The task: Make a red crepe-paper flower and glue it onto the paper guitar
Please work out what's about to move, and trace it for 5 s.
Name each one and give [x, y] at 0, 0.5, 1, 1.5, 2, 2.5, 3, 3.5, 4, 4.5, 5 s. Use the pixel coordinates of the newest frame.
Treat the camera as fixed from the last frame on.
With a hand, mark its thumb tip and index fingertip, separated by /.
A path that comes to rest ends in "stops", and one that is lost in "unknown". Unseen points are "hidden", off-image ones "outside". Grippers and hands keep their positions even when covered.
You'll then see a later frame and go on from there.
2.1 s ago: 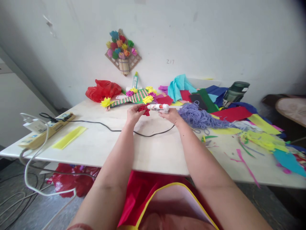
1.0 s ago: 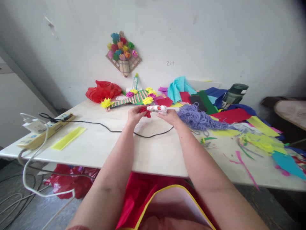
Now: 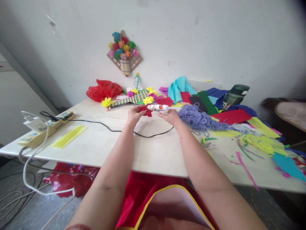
red crepe-paper flower: [146, 111] [146, 110] [137, 105] [145, 108] [148, 111] [149, 112] [150, 113] [150, 113] [150, 114] [151, 115] [152, 116]
white hot glue gun: [160, 108] [163, 106] [158, 110] [148, 120] stops
left hand: [149, 111]/[145, 106] [148, 110]/[144, 105] [138, 104]/[132, 102] [146, 108]/[141, 104] [149, 111]/[145, 105] [149, 113]/[146, 106] [149, 114]/[147, 107] [149, 114]/[147, 107] [150, 115]/[148, 108] [151, 115]/[149, 108] [151, 116]/[150, 110]
right hand: [157, 114]/[158, 112] [158, 111]/[159, 109] [160, 116]/[160, 110] [153, 118]/[153, 115] [174, 120]/[172, 117] [169, 109]/[167, 109] [162, 108]/[160, 108] [161, 109]/[160, 109] stops

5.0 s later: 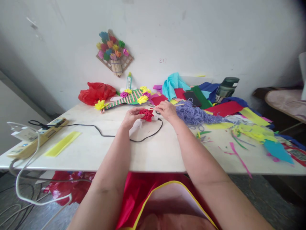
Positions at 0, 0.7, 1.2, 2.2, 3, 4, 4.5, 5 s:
right hand: [154, 108]/[154, 109] [153, 109]/[153, 110] [153, 109]/[154, 110] [154, 109]/[154, 110] [159, 105]/[159, 107] [166, 113]/[166, 113] [150, 109]/[152, 108] [148, 113]/[149, 106]

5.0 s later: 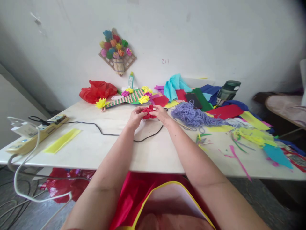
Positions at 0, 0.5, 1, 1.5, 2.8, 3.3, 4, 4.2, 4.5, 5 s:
red crepe-paper flower: [149, 113] [150, 114] [147, 116] [143, 113] [145, 115] [147, 117] stops
thin wooden stick: hidden hidden hidden [166, 110] [161, 107] [160, 108] [158, 113] stops
left hand: [148, 113]/[146, 109] [146, 109]/[144, 110] [148, 112]/[146, 114] [139, 109]/[137, 111] [143, 110]/[141, 113] [147, 113]/[144, 115] [149, 115]/[148, 116] [149, 115]/[150, 116] [148, 115]/[149, 116] [146, 114]/[148, 115]
right hand: [149, 113]/[151, 107] [151, 114]/[150, 106] [149, 118]/[146, 107] [162, 110]/[160, 109] [162, 107]/[161, 109] [154, 109]/[154, 113] [151, 113]/[148, 113] [151, 113]/[147, 112] stops

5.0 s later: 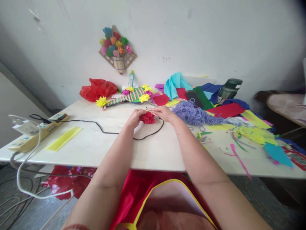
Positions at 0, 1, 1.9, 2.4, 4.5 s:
right hand: [151, 113]/[146, 110] [153, 113]/[146, 110] [151, 111]/[149, 112] [151, 112]/[150, 113] [153, 112]/[155, 116]

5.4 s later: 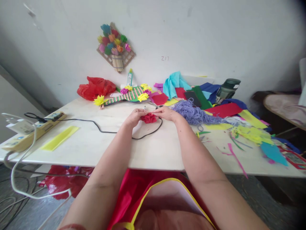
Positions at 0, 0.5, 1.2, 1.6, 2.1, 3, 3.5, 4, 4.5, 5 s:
red crepe-paper flower: [149, 118] [148, 116] [148, 116] [148, 117] [148, 117] [149, 114] [149, 113] [149, 112] [147, 110] [147, 110]
thin wooden stick: [158, 112] [159, 111] [159, 110] [158, 110] [159, 110] [164, 109] stops
left hand: [148, 114]/[148, 115] [148, 112]/[148, 112] [146, 110]/[145, 112] [146, 112]/[145, 113] [147, 112]/[147, 113] [149, 114]/[148, 111] [149, 114]/[147, 109] [150, 113]/[148, 107] stops
right hand: [152, 115]/[149, 114] [152, 113]/[148, 112] [153, 111]/[148, 110] [153, 112]/[148, 110] [150, 112]/[149, 112] [152, 109]/[150, 110] [151, 108]/[150, 110] [152, 107]/[150, 109] [151, 107]/[149, 107] [151, 107]/[149, 107]

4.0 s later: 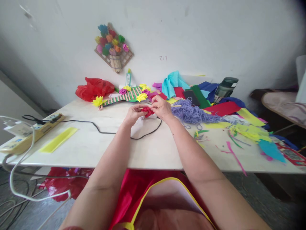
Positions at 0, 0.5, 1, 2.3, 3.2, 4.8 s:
red crepe-paper flower: [147, 112] [146, 110] [145, 110] [146, 109] [143, 108] [141, 107]
white hot glue gun: [141, 121] [141, 121] [141, 121] [141, 121] [141, 121] [164, 98]
left hand: [149, 113]/[147, 107] [149, 111]/[146, 107] [149, 112]/[147, 106] [148, 111]/[146, 106] [144, 109]/[142, 104] [142, 109]/[140, 104]
right hand: [150, 107]/[149, 109] [150, 107]/[147, 107] [150, 107]/[148, 107] [151, 106]/[149, 105] [163, 111]/[163, 112] [160, 104]/[161, 107]

